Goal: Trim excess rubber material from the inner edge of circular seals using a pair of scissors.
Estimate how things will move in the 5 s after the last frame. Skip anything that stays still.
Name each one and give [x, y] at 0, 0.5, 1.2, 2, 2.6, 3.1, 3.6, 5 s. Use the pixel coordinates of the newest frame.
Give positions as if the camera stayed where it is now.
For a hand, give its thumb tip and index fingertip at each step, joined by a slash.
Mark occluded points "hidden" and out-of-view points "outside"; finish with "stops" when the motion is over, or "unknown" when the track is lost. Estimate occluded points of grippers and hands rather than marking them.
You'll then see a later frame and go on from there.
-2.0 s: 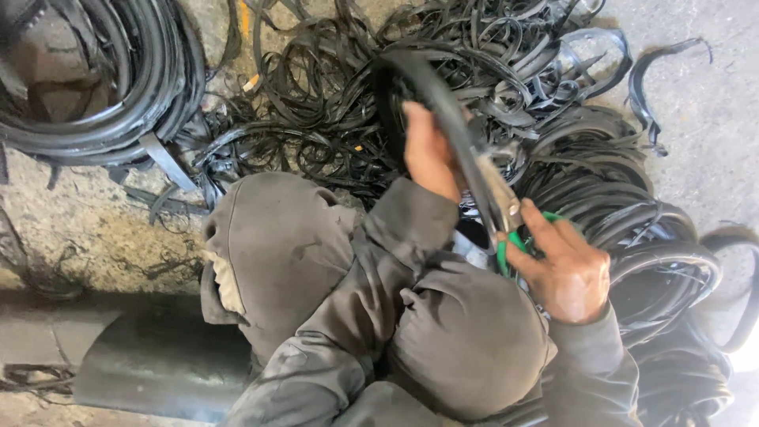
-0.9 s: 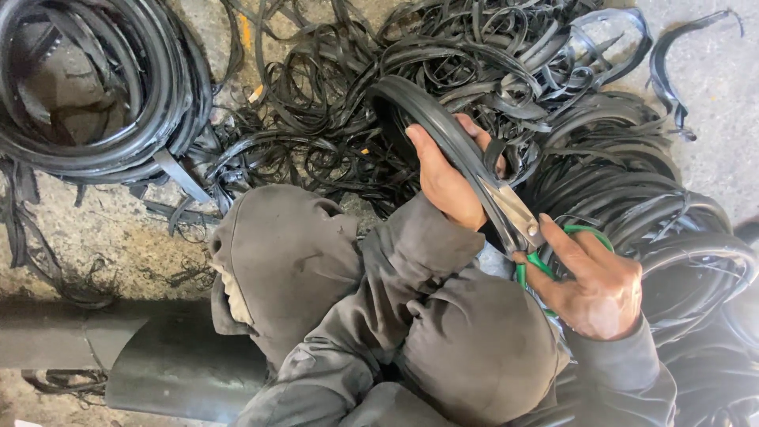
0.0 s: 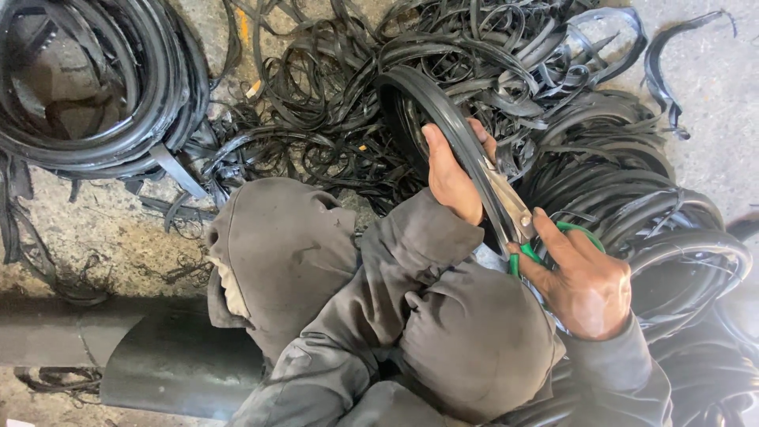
left hand: [420, 132]/[468, 126] [431, 136]/[483, 138] [446, 151]/[491, 159] [386, 117]/[457, 113] [381, 114]/[444, 110] [384, 113]/[447, 110] [388, 113]/[452, 112] [425, 127]/[481, 127]
right hand: [514, 256]/[539, 210] [511, 246]/[538, 204] [519, 236]/[509, 223] [528, 263]/[560, 218] [513, 262]/[540, 221] [511, 259]/[533, 217] [510, 257]/[533, 216] [510, 241]/[534, 201]

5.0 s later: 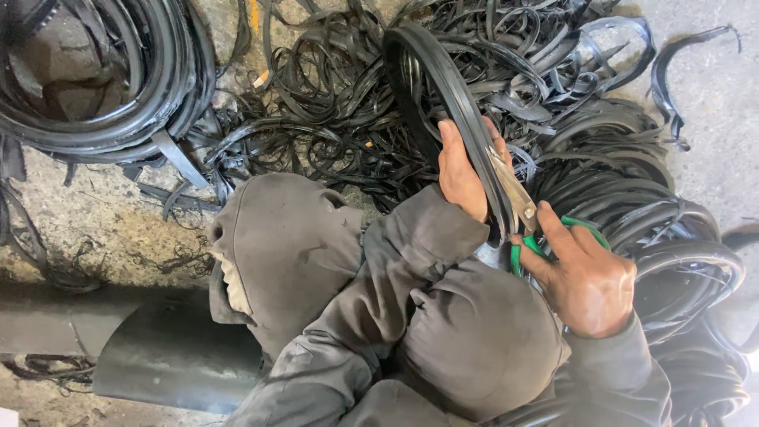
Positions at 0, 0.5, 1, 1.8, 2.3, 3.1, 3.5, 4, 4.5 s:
left hand: [434, 125]/[490, 127] [450, 135]/[499, 141] [446, 127]/[485, 131] [393, 105]/[457, 105] [405, 102]/[468, 110] [416, 109]/[476, 119] [428, 116]/[487, 124] stops
right hand: [516, 244]/[543, 204] [525, 241]/[516, 229] [519, 221]/[538, 188] [532, 261]/[558, 223] [521, 256]/[546, 215] [516, 253]/[542, 209] [518, 246]/[545, 203] [518, 247]/[545, 203] [516, 240]/[541, 199]

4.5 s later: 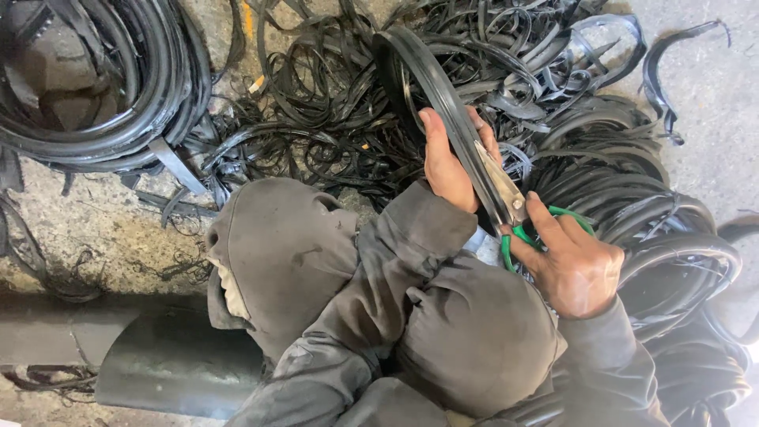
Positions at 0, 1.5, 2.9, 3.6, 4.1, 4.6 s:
left hand: [417, 112]/[473, 118] [432, 111]/[484, 114] [438, 127]/[483, 126] [441, 133]/[485, 134] [454, 136]/[490, 139] [398, 103]/[458, 101]
right hand: [508, 236]/[531, 194] [510, 232]/[524, 208] [510, 237]/[517, 220] [516, 238]/[543, 194] [510, 222]/[530, 192] [547, 250]/[580, 215]

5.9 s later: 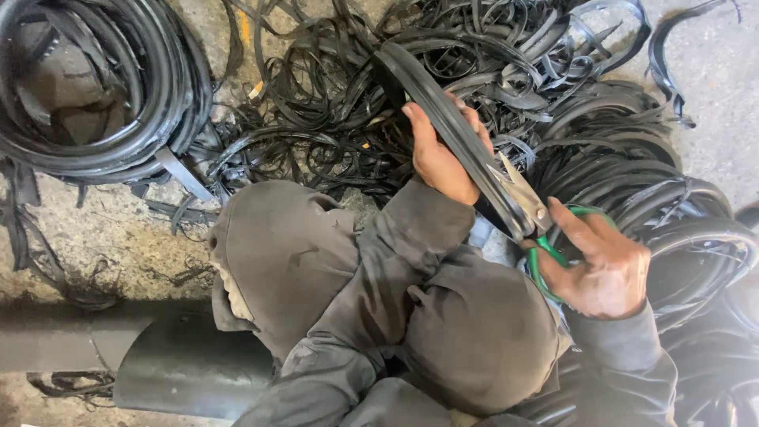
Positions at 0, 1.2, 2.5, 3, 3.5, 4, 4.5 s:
left hand: [404, 106]/[458, 107] [477, 131]/[513, 135] [443, 111]/[487, 107] [437, 96]/[486, 99] [382, 109]/[448, 87] [400, 114]/[461, 98] [401, 114]/[461, 99]
right hand: [530, 245]/[555, 199] [528, 217]/[549, 175] [518, 218]/[546, 176] [517, 229]/[529, 203] [524, 236]/[557, 189] [514, 226]/[541, 178] [512, 227]/[524, 199]

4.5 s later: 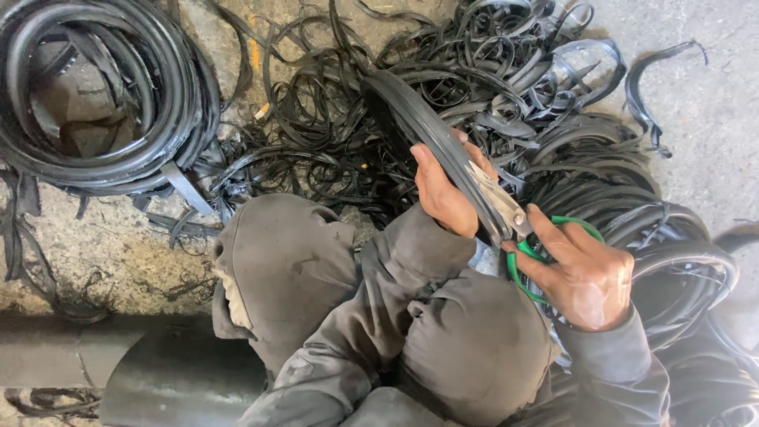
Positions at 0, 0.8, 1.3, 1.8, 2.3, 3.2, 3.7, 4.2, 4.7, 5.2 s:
left hand: [408, 149]/[461, 138] [448, 160]/[480, 159] [465, 166]/[490, 172] [390, 126]/[441, 126] [377, 141]/[414, 125] [390, 146]/[426, 131] [394, 148]/[428, 136] [400, 145]/[435, 139] [400, 143]/[438, 140] [406, 146]/[443, 139]
right hand: [511, 254]/[522, 228] [523, 238]/[547, 188] [525, 237]/[547, 192] [533, 270]/[550, 226] [489, 237]/[509, 192] [482, 237]/[494, 199] [487, 239]/[492, 206] [494, 237]/[486, 230] [470, 232]/[498, 182] [471, 232]/[496, 185]

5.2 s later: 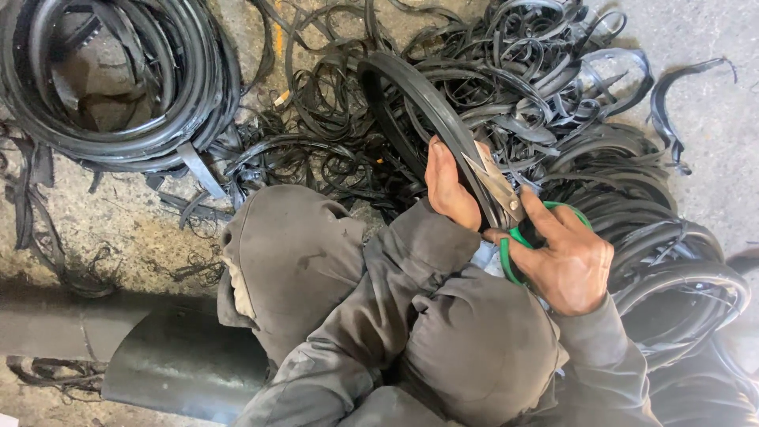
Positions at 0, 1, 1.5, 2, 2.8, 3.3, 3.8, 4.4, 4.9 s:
left hand: [432, 146]/[470, 140] [392, 129]/[440, 121] [300, 174]/[410, 191] outside outside [180, 283]/[175, 229] [448, 418]/[471, 357] outside [355, 209]/[376, 177]
right hand: [492, 238]/[523, 192] [533, 236]/[565, 198] [576, 254]/[602, 211] [646, 267]/[604, 221] [658, 288]/[600, 209] [682, 136]/[609, 156] [728, 190]/[634, 168] unknown

